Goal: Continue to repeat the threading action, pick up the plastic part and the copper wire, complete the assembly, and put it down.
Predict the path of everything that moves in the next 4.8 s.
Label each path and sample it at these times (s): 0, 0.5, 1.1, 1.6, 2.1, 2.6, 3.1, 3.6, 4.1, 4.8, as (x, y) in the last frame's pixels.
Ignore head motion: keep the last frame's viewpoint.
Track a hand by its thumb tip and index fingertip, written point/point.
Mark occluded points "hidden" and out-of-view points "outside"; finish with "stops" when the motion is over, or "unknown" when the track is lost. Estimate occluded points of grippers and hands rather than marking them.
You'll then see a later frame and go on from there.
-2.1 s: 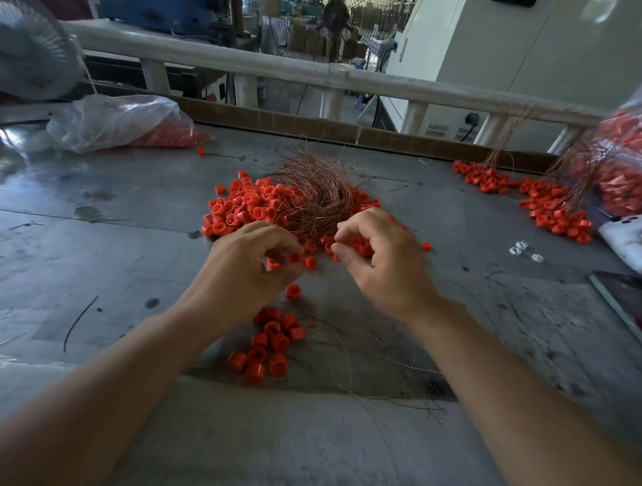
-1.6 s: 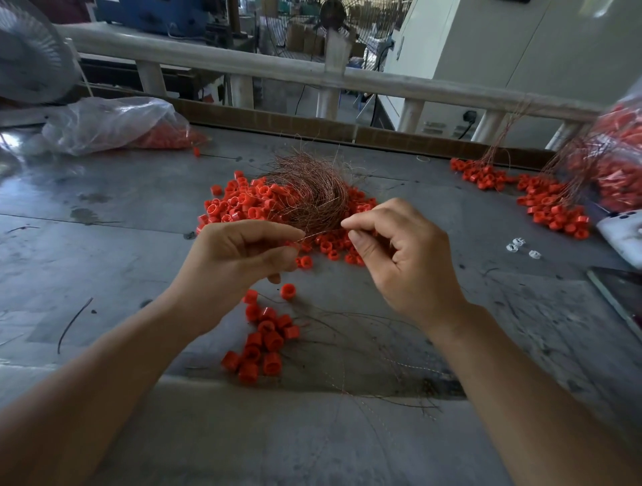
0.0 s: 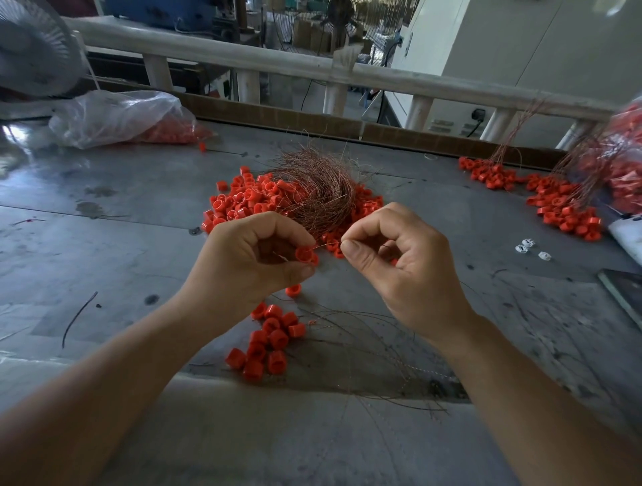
red plastic cap: (304, 255) (307, 247) (312, 248) (314, 250) (313, 248) (316, 246) (319, 252) (307, 245) (314, 254) (318, 260)
thin copper wire: (329, 243) (332, 241) (333, 242) (334, 245) (335, 246) (334, 248) (333, 256) (341, 280) (350, 280) (353, 293)
small red plastic insert: hidden hidden hidden hidden hidden hidden hidden (379, 254) (362, 240) (333, 254)
left hand: (313, 275)/(317, 242) (309, 264)/(322, 236) (311, 279)/(335, 231) (323, 283)/(336, 231) (304, 262)/(335, 227) (309, 266)/(331, 236) (309, 266)/(333, 243) (300, 263)/(321, 235) (305, 269)/(331, 243) (314, 273)/(334, 252)
right hand: (340, 238)/(342, 243) (343, 236)/(345, 240) (337, 241)/(340, 247) (339, 241)/(341, 247) (338, 243)/(340, 249) (337, 246)/(338, 249) (318, 268)/(319, 264) (372, 252)/(369, 249) (359, 245)/(356, 228) (324, 264)/(317, 238)

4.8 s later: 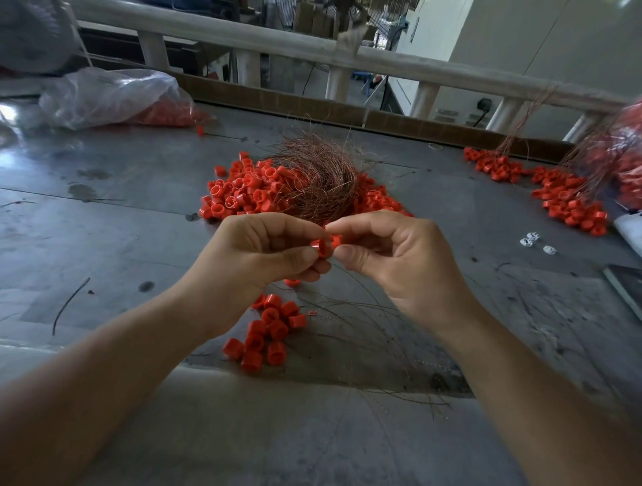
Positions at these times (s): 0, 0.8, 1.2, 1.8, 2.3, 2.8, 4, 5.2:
red plastic cap: (321, 248) (320, 253) (322, 259) (326, 260) (332, 264) hidden hidden hidden
thin copper wire: (357, 283) (351, 299) (355, 308) (359, 312) (358, 314) hidden (341, 291) (336, 331)
small red plastic insert: (337, 241) (326, 252) (325, 259) (329, 260) hidden hidden hidden hidden
left hand: (317, 261)/(338, 240) (315, 265)/(334, 245) (317, 271)/(337, 251) (317, 270)/(346, 245) (334, 269)/(343, 218) (345, 290)/(349, 212) (314, 280)/(315, 268) (228, 222)/(232, 196)
right hand: (326, 252)/(321, 225) (317, 265)/(315, 241) (316, 268)/(318, 245) (313, 269)/(321, 247) (310, 266)/(310, 262) (307, 282)/(309, 281) (340, 273)/(349, 277) (311, 305)/(308, 303)

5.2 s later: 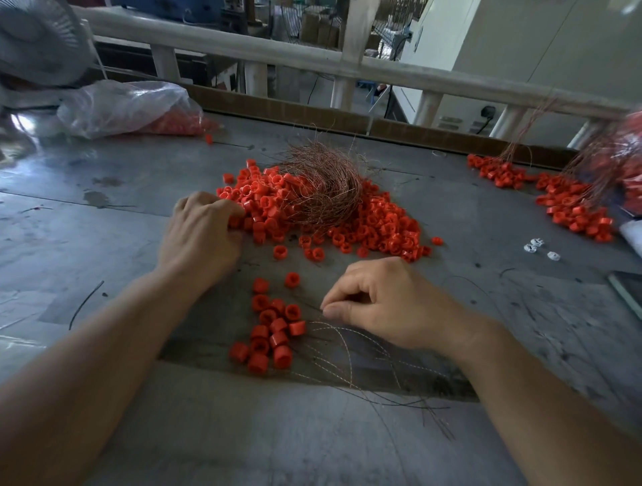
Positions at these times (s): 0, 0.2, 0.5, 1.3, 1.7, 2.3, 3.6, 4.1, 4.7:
red plastic cap: (236, 221) (233, 222) (220, 213) (283, 255) (282, 255) (282, 256) hidden (311, 233) (304, 235)
thin copper wire: hidden hidden hidden hidden hidden hidden (319, 239) (336, 217) (323, 232)
left hand: (235, 228)/(239, 202) (233, 224)/(234, 204) (231, 207)/(235, 194) (305, 259)/(319, 242) (305, 259)/(319, 242) (305, 262)/(320, 245) (315, 239)/(319, 235) (314, 257)/(326, 227) (319, 262)/(313, 228)
right hand: (316, 309)/(313, 307) (319, 295)/(320, 294) (330, 277)/(331, 276) (327, 247)/(323, 204) (327, 247)/(320, 204) (323, 251)/(328, 199) (327, 232)/(329, 231) (348, 212)/(345, 208) (332, 228)/(330, 225)

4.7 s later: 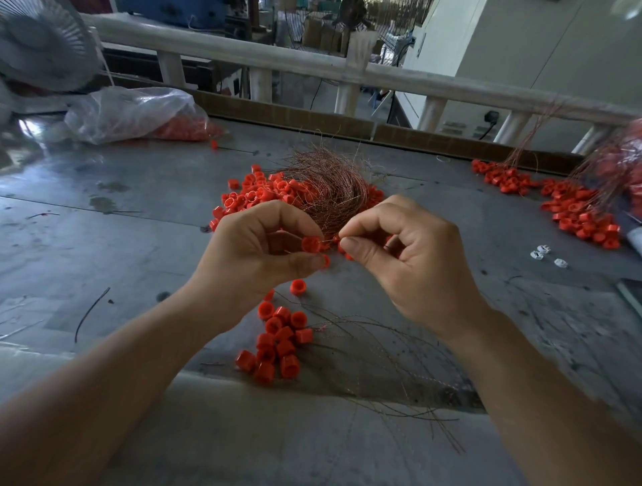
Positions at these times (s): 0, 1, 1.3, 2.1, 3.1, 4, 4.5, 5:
red plastic cap: (311, 245) (324, 244) (326, 245) (326, 246) (327, 253) (326, 251) stops
thin copper wire: (330, 240) (339, 238) (340, 240) (340, 241) (344, 265) (354, 295) (345, 293) (345, 295)
small red plastic insert: hidden hidden hidden hidden hidden (381, 250) (366, 230) (360, 230)
left hand: (326, 272)/(320, 237) (321, 268)/(348, 221) (318, 264)/(351, 224) (321, 261)/(349, 236) (317, 270)/(342, 247) (318, 270)/(341, 247) (318, 265)/(339, 243) (319, 264)/(341, 239)
right hand: (340, 237)/(337, 233) (340, 241)/(338, 239) (336, 246)/(336, 246) (335, 248)/(336, 248) (325, 269)/(344, 251) (382, 245)/(388, 248) (362, 231)/(353, 226) (356, 229)/(344, 223)

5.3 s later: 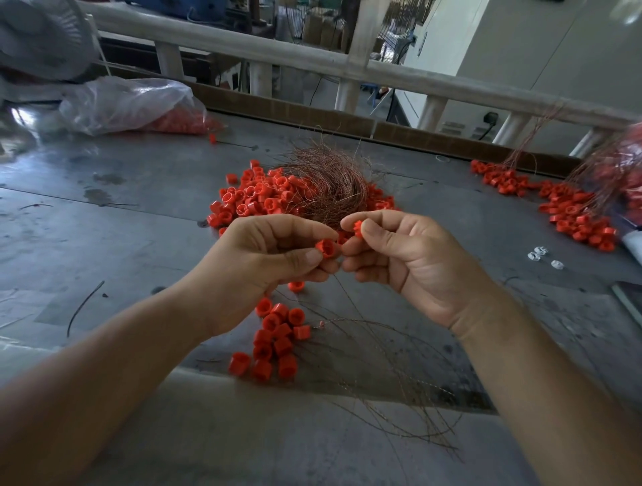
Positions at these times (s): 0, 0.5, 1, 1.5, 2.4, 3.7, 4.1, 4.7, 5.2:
red plastic cap: (325, 248) (320, 247) (321, 252) (320, 257) (322, 261) (326, 274) (320, 254) (319, 260) (324, 283)
thin copper wire: (347, 294) (336, 297) (334, 303) (331, 309) (331, 316) (349, 319) (343, 313) (349, 310) (347, 339)
small red plastic insert: (358, 228) (328, 245) (326, 251) (323, 256) (323, 262) hidden (322, 254) (321, 261) hidden
left hand: (318, 263)/(346, 243) (317, 261)/(330, 239) (318, 263)/(327, 245) (312, 270)/(329, 259) (311, 275)/(336, 257) (316, 287)/(340, 242) (309, 270)/(331, 253) (311, 280)/(333, 258) (330, 295)/(338, 259)
right hand: (362, 228)/(341, 226) (320, 251)/(319, 224) (320, 258)/(317, 239) (314, 264)/(316, 246) (314, 271)/(319, 256) (308, 288)/(302, 261) (314, 265)/(319, 228) (313, 270)/(317, 248) (307, 291)/(299, 271)

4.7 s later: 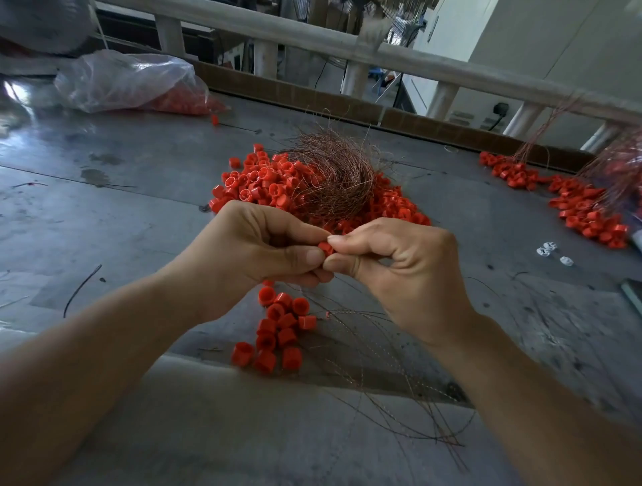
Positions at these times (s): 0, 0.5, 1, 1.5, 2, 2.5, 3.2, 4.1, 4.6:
red plastic cap: (326, 248) (331, 272) (334, 265) (340, 248) (336, 247) (307, 236) (306, 321) stops
thin copper wire: (358, 301) (356, 331) (351, 332) (363, 315) (360, 316) (332, 242) (336, 318) (356, 337) (356, 337)
red plastic cap: hidden hidden hidden hidden hidden hidden hidden (219, 194) (304, 234)
left hand: (320, 269)/(344, 246) (341, 284)/(349, 247) (339, 285)/(352, 216) (344, 281)/(350, 201) (342, 259)/(350, 209) (304, 265)/(339, 207) (219, 178)/(232, 166) (215, 195)/(218, 182) (304, 248)/(314, 231)
right hand: (321, 258)/(325, 236) (314, 280)/(306, 259) (325, 266)/(317, 265) (328, 259)/(326, 218) (327, 255)/(323, 224) (327, 252)/(322, 246) (318, 297)/(315, 294) (327, 276)/(331, 281) (351, 243)/(346, 222)

